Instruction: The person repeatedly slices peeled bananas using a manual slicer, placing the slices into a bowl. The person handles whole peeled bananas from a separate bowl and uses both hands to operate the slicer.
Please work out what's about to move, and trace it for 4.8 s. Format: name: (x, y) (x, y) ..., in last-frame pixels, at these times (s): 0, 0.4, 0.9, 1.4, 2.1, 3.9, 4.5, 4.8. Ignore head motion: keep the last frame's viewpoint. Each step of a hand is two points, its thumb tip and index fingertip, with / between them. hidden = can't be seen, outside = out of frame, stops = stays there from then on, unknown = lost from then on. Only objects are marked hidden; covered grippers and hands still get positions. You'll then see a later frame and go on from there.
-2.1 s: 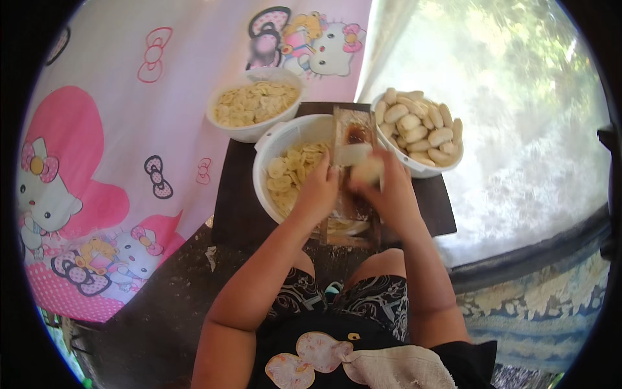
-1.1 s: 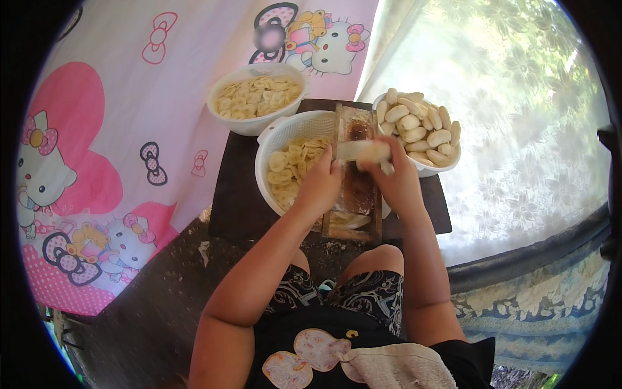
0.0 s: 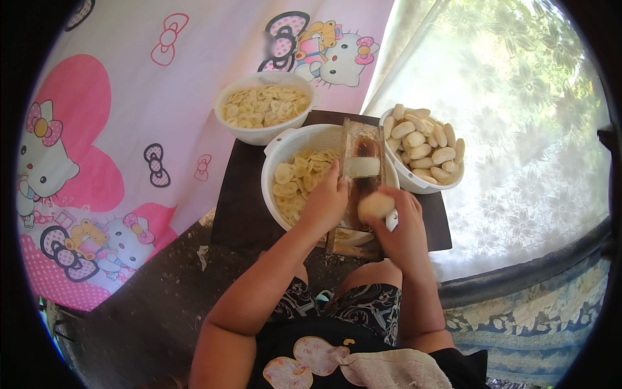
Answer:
peeled banana: (375, 207) (375, 171) (371, 184) (373, 184) (369, 156) (370, 204) (369, 152) (371, 185)
right hand: (371, 213)/(382, 186) (370, 179)/(382, 152) (370, 193)/(381, 165) (368, 193)/(380, 168) (363, 166)/(375, 146) (364, 197)/(377, 174) (365, 163)/(378, 145) (367, 191)/(377, 168)

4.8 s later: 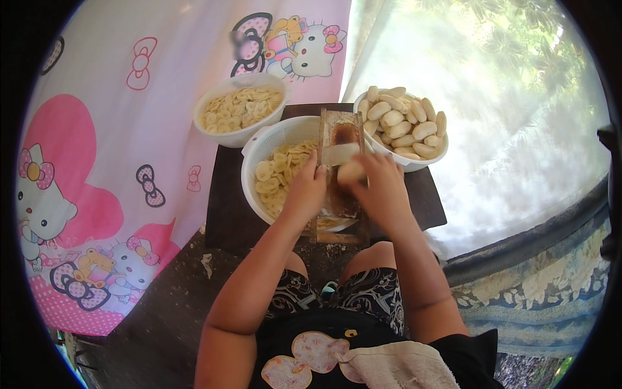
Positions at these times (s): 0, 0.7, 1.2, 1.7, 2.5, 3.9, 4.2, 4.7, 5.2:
peeled banana: (351, 173) (352, 182) (350, 174) (351, 177) (346, 123) (342, 154) (342, 128) stops
right hand: (347, 180)/(355, 156) (353, 184)/(355, 165) (351, 180)/(352, 164) (351, 177)/(353, 161) (340, 131)/(347, 120) (349, 160)/(347, 154) (347, 136)/(347, 132) (348, 134)/(347, 130) (348, 133)/(351, 128)

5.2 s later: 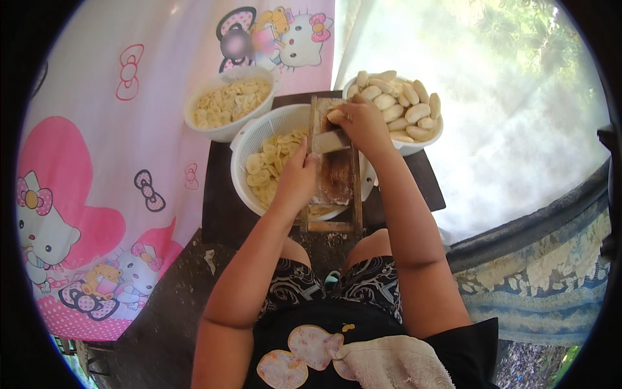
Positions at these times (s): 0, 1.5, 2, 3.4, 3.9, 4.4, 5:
peeled banana: (335, 116) (335, 124) (339, 137) (340, 139) (339, 133) (341, 170) (338, 165)
right hand: (339, 121)/(341, 116) (337, 131)/(339, 124) (337, 142)/(341, 133) (336, 145)/(342, 135) (337, 132)/(341, 122) (340, 173)/(342, 161) (339, 164)/(342, 156)

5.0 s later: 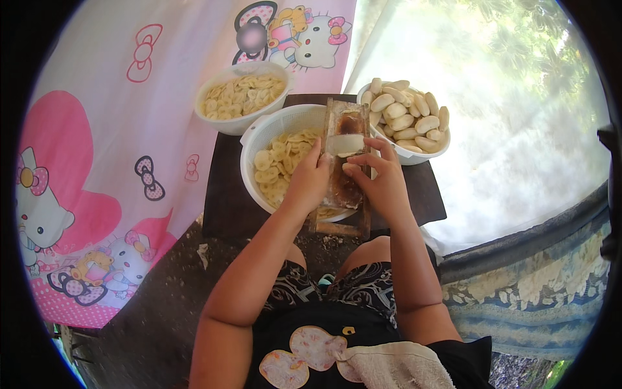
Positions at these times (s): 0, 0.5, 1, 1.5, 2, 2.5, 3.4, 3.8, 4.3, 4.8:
peeled banana: (349, 167) (351, 167) (350, 168) (350, 156) (350, 142) (351, 148) (353, 150) (347, 144) (348, 144) (350, 140)
left hand: (326, 153)/(317, 138) (339, 155)/(340, 151) (340, 153)/(340, 148) (325, 150)/(324, 143) (325, 151)/(322, 143) (325, 152)/(323, 145) (325, 153)/(323, 145) (324, 152)/(321, 144) stops
right hand: (350, 167)/(353, 159) (352, 175)/(352, 161) (352, 176)/(354, 161) (348, 159)/(354, 150) (348, 145)/(354, 139) (348, 152)/(354, 145) (351, 156)/(355, 146) (346, 149)/(348, 138) (345, 149)/(350, 141) (346, 141)/(352, 137)

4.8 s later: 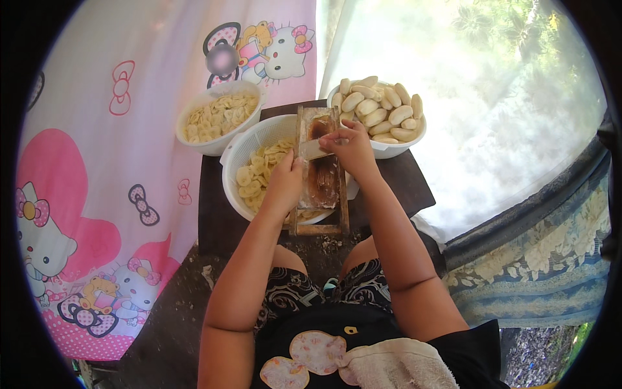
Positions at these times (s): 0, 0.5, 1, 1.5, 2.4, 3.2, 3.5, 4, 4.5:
peeled banana: (325, 142) (344, 152) (367, 165) hidden hidden hidden hidden hidden hidden
peeled banana: (375, 117) (375, 117) (375, 117) (366, 109) (350, 127) (327, 133) (337, 160) (332, 147) (336, 145)
left hand: (299, 156)/(296, 149) (296, 156)/(296, 149) (286, 154)/(287, 150) (292, 155)/(291, 148) (298, 154)/(298, 147) stops
right hand: (321, 144)/(327, 139) (328, 199)/(331, 184) (365, 168)/(364, 164) (365, 126)/(377, 109) (348, 123)/(349, 107) (320, 148)/(326, 116) (333, 178)/(338, 138) (325, 159)/(333, 120) (328, 158)/(337, 120)

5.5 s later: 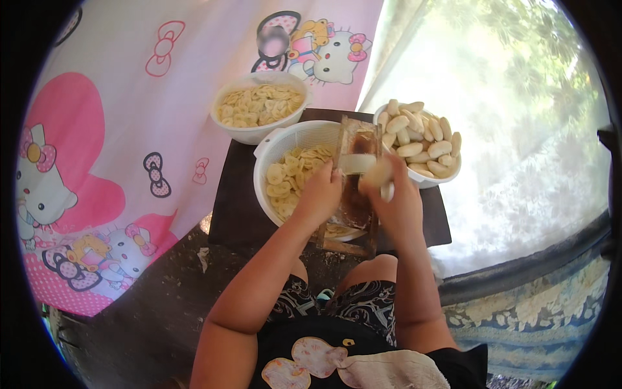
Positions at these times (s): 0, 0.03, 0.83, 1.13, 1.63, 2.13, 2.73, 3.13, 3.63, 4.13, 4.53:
peeled banana: (376, 175) (375, 189) (375, 127) (372, 174) (371, 168) (370, 162) (369, 131) (371, 163) (372, 138) (368, 130) (369, 149)
right hand: (368, 167)/(385, 138) (368, 181)/(386, 150) (364, 142)/(382, 119) (363, 176)/(383, 150) (362, 174)/(381, 147) (362, 172)/(382, 147) (359, 144)/(379, 126) (359, 173)/(382, 146) (365, 146)/(376, 126) (361, 142)/(375, 125) (363, 159)/(378, 141)

